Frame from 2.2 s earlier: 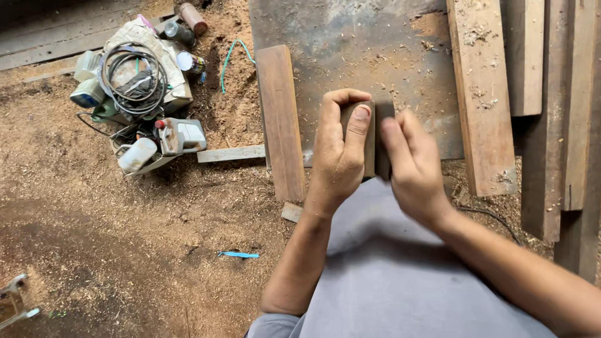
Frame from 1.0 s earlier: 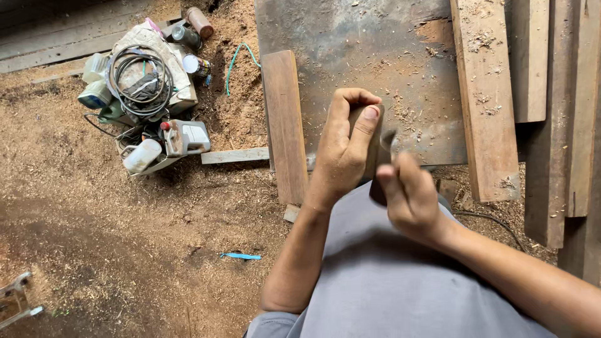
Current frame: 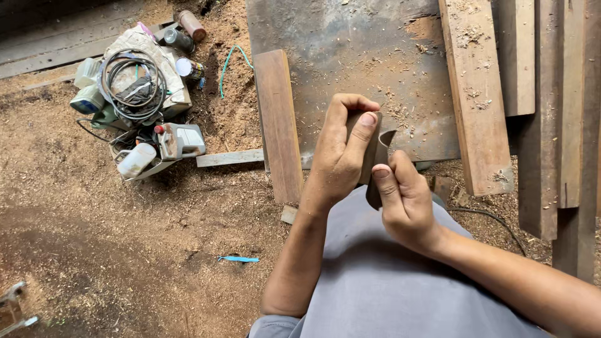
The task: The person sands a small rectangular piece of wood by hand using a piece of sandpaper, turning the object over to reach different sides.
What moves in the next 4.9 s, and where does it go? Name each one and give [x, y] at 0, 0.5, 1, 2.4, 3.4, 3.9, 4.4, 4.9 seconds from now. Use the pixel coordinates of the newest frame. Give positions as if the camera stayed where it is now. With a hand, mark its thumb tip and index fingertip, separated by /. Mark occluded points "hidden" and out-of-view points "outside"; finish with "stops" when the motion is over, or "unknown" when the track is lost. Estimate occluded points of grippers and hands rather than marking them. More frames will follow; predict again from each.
long rectangular piece of wood: [369, 150] [373, 154] [366, 149] [409, 131] [408, 125] [421, 160] [383, 161] [388, 160]
curled dark brown sandpaper: [380, 164] [394, 126] [383, 152] [409, 93] [454, 137] [455, 156] [404, 160] [414, 152]
left hand: [370, 114]/[371, 106] [375, 121]/[374, 111] [369, 110]/[371, 103] [437, 155]/[398, 72] [410, 167]/[401, 83] [410, 146]/[423, 131] [382, 169]/[373, 144] [387, 169]/[375, 145]
right hand: [383, 161]/[390, 174] [400, 113]/[398, 137] [390, 141]/[378, 155] [417, 125]/[417, 124] [471, 131]/[472, 132] [467, 173]/[480, 127] [399, 187]/[397, 122] [402, 180]/[395, 122]

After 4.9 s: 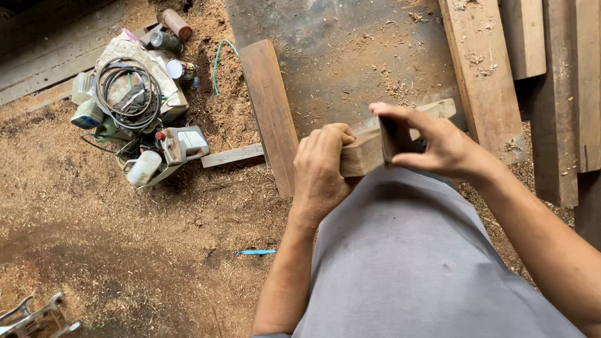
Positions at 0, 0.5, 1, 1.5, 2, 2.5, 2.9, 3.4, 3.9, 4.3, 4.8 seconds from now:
long rectangular piece of wood: [368, 150] [373, 146] [397, 135] [398, 134] [394, 138] [402, 140] [398, 138] [392, 140] [398, 146] [401, 145] [394, 144]
curled dark brown sandpaper: [394, 138] [394, 144] [414, 126] [411, 133] [407, 140] [418, 131] [414, 129] [408, 139] [411, 140] [415, 133] [408, 139]
left hand: [368, 158]/[351, 137] [355, 160]/[362, 132] [379, 130]/[373, 130] [377, 121]/[373, 123] [379, 131]/[376, 130] [378, 133]/[377, 131] [376, 132]/[373, 130] [380, 135]/[377, 134] [380, 138]/[375, 135] [378, 136]/[376, 136] [375, 133]/[372, 133]
right hand: [385, 168]/[370, 108] [402, 173]/[384, 122] [411, 154]/[387, 98] [407, 160]/[390, 107] [410, 167]/[386, 111] [410, 157]/[386, 113] [410, 159]/[385, 109] [418, 167]/[389, 115] [416, 163]/[386, 112] [414, 160]/[389, 113] [408, 160]/[398, 117]

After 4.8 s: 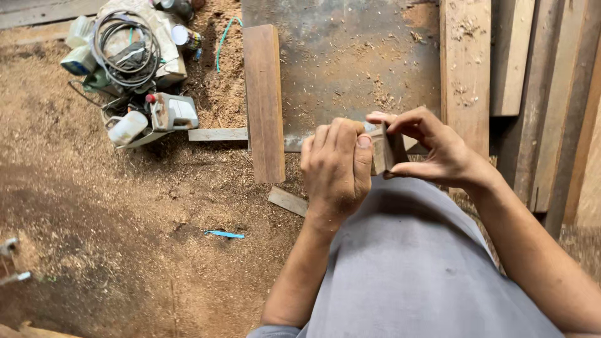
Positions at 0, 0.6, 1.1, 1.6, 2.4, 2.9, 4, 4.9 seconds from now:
long rectangular piece of wood: [378, 150] [361, 144] [364, 142] [359, 147] [383, 147] [355, 140] [337, 133] [348, 141]
curled dark brown sandpaper: [393, 149] [379, 141] [374, 151] [373, 141] [400, 138] [382, 141] [349, 151] [368, 144]
left hand: [363, 135]/[361, 135] [349, 132]/[349, 128] [354, 131]/[353, 131] [344, 128]/[347, 131] [369, 135]/[369, 135] [320, 119]/[327, 123] [325, 121]/[328, 126] [334, 121]/[336, 125]
right hand: [389, 169]/[389, 126] [385, 167]/[383, 148] [378, 178]/[376, 154] [386, 157]/[385, 148] [411, 157]/[410, 147] [385, 159]/[391, 154] [362, 178]/[374, 166] [373, 172]/[376, 151]

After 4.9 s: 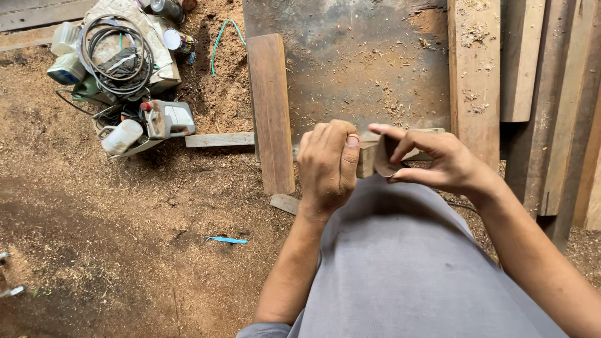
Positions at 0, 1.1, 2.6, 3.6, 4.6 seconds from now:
curled dark brown sandpaper: [386, 156] [403, 153] [385, 159] [384, 160] [394, 157]
right hand: [392, 184]/[395, 162] [394, 174]/[386, 120] [384, 181]/[373, 129] [383, 186]/[376, 131] [390, 181]/[382, 126]

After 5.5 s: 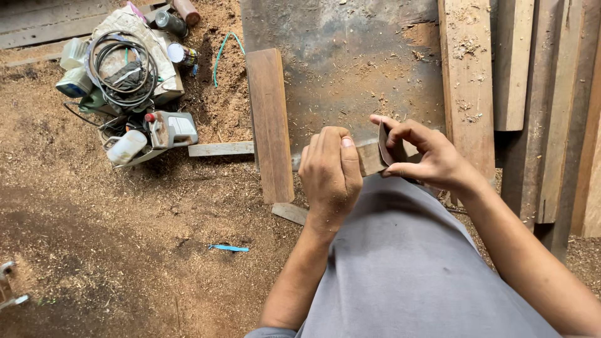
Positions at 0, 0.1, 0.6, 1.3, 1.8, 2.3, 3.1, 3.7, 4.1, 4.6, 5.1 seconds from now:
long rectangular piece of wood: [371, 156] [366, 159] [381, 158] [381, 154] [372, 145] [431, 177] [396, 158] [416, 184] [426, 157] [454, 176] [410, 168]
curled dark brown sandpaper: [391, 146] [384, 163] [410, 156] [405, 155] [395, 153] [568, 207] [359, 219] [489, 189] [447, 187] [449, 177] [403, 167]
left hand: [344, 140]/[349, 143] [346, 140]/[350, 144] [399, 168]/[369, 149] [369, 177]/[367, 136] [369, 145]/[373, 137] [375, 179]/[379, 152] [366, 204]/[390, 126] [412, 180]/[397, 152] [399, 124]/[412, 127] [419, 162]/[412, 159] [391, 152]/[380, 163]
right hand: [381, 179]/[386, 153] [382, 191]/[384, 162] [397, 183]/[395, 131] [397, 159]/[395, 138] [395, 161]/[393, 136] [500, 211]/[530, 165] [335, 238]/[316, 180] [451, 213]/[485, 137] [454, 197]/[455, 131] [430, 214]/[435, 138] [403, 195]/[391, 136]

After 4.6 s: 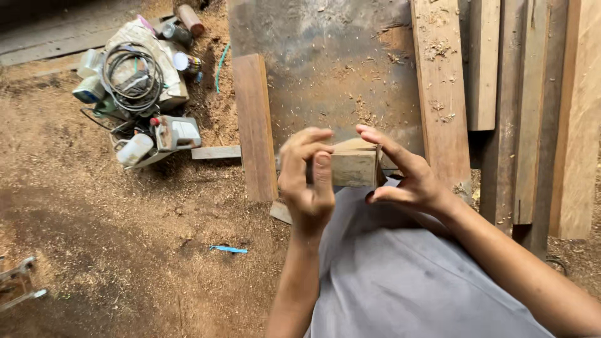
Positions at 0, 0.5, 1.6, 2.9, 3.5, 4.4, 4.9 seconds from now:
long rectangular piece of wood: [355, 163] [332, 159] [311, 154] [335, 173] [337, 163] [340, 154] [346, 169]
curled dark brown sandpaper: [379, 167] [352, 161] [358, 155] [361, 152] [382, 153] [353, 166] [365, 129]
left hand: [316, 152]/[325, 150] [308, 145]/[309, 157] [336, 159]/[326, 159] [352, 182]/[324, 156] [355, 185]/[322, 138] [360, 173]/[331, 141] [369, 183]/[347, 116]
right hand: [366, 203]/[363, 132] [354, 187]/[339, 134] [365, 178]/[345, 136] [367, 147]/[344, 136] [407, 157]/[369, 134] [349, 194]/[337, 193] [363, 156]/[358, 153]

